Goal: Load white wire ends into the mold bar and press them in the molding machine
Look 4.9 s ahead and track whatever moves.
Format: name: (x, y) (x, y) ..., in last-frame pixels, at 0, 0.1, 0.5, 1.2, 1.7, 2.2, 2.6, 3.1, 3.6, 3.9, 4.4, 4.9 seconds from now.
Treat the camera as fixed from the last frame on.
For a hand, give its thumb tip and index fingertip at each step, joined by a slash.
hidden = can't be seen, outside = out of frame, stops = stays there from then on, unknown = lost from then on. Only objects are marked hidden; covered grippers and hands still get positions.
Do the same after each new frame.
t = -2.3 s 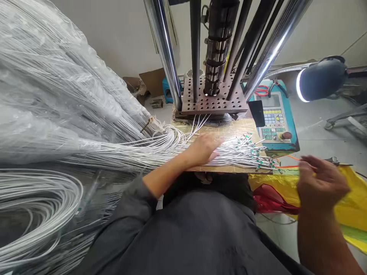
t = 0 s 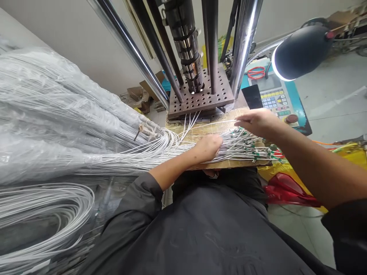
few white wires with green ends: (218, 124) (220, 121) (221, 120) (229, 119) (233, 121) (242, 129) (240, 125) (228, 139) (234, 132) (235, 136) (222, 141) (208, 156)
left hand: (217, 146)/(218, 148) (217, 144)/(219, 144) (218, 138)/(218, 139) (228, 123)/(225, 128) (228, 124)/(221, 129) (241, 133)/(232, 144) (250, 125)/(243, 135) (239, 129)/(238, 136) (245, 131)/(233, 142) (241, 137)/(234, 146) (230, 138)/(229, 148) (215, 155)/(220, 165)
right hand: (236, 120)/(236, 121) (236, 117)/(236, 118) (237, 118)/(237, 119) (242, 126)/(238, 120) (256, 129)/(248, 132) (265, 111)/(263, 108) (249, 114)/(249, 112) (239, 112)/(232, 118) (246, 111)/(232, 119) (244, 119)/(235, 119) (248, 120)/(235, 119) (202, 126)/(201, 120)

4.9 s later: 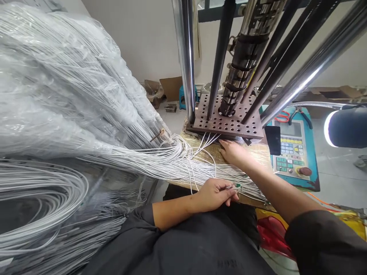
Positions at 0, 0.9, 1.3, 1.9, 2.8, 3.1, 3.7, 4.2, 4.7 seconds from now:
long steel mold bar: (225, 143) (244, 164) stops
few white wires with green ends: (228, 187) (232, 176) (236, 177) (239, 178) (239, 178) (238, 175) stops
left hand: (239, 191)/(238, 201) (238, 179)/(235, 184) (240, 179)/(238, 182) stops
right hand: (221, 148)/(219, 141) (252, 180)/(248, 171) (253, 181)/(249, 170) stops

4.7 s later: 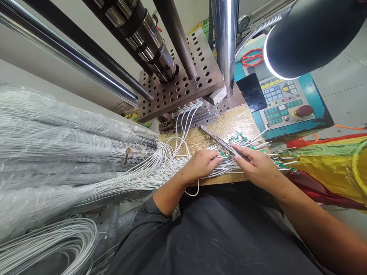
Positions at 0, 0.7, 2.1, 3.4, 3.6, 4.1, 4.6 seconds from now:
few white wires with green ends: (217, 156) (216, 157) (211, 153) (201, 149) (202, 147) (204, 149) (205, 149)
left hand: (222, 159)/(220, 164) (223, 158)/(218, 165) (216, 153)/(216, 158) (214, 131)/(212, 139) (213, 134)/(210, 142) (214, 149)/(209, 155) (214, 143)/(207, 152)

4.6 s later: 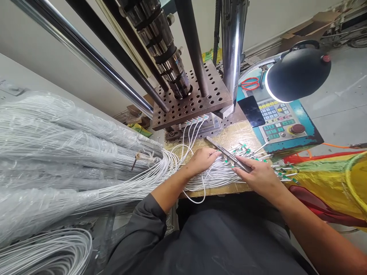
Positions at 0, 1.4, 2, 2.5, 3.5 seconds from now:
left hand: (221, 153)/(213, 162) (219, 158)/(213, 161) (220, 157)/(215, 161) (208, 144)/(212, 148) (215, 154)/(211, 158)

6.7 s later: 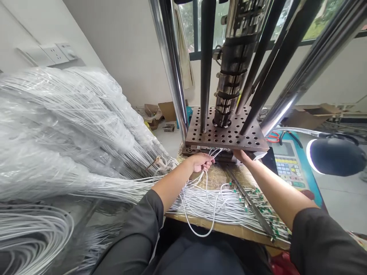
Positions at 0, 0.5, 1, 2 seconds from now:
long steel mold bar: hidden (225, 149) (251, 173) (240, 172)
few white wires with molded ends: (210, 157) (200, 160) (170, 162) hidden
left hand: (217, 158)/(213, 163) (206, 159)/(203, 161) (181, 147)/(180, 144) unknown

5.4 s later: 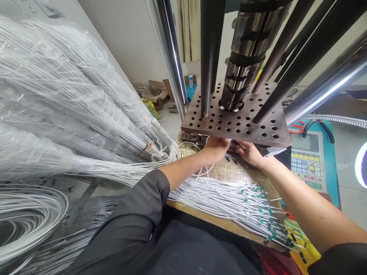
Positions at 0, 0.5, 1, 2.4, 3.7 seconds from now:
long steel mold bar: (233, 145) (234, 145) (228, 142) (212, 139) (230, 140)
few white wires with green ends: (209, 159) (210, 161) (211, 157) (204, 152) (215, 150)
left hand: (225, 146)/(227, 145) (227, 139)/(234, 131) (220, 141)/(223, 138) (207, 138)/(210, 140) (220, 138)/(215, 137)

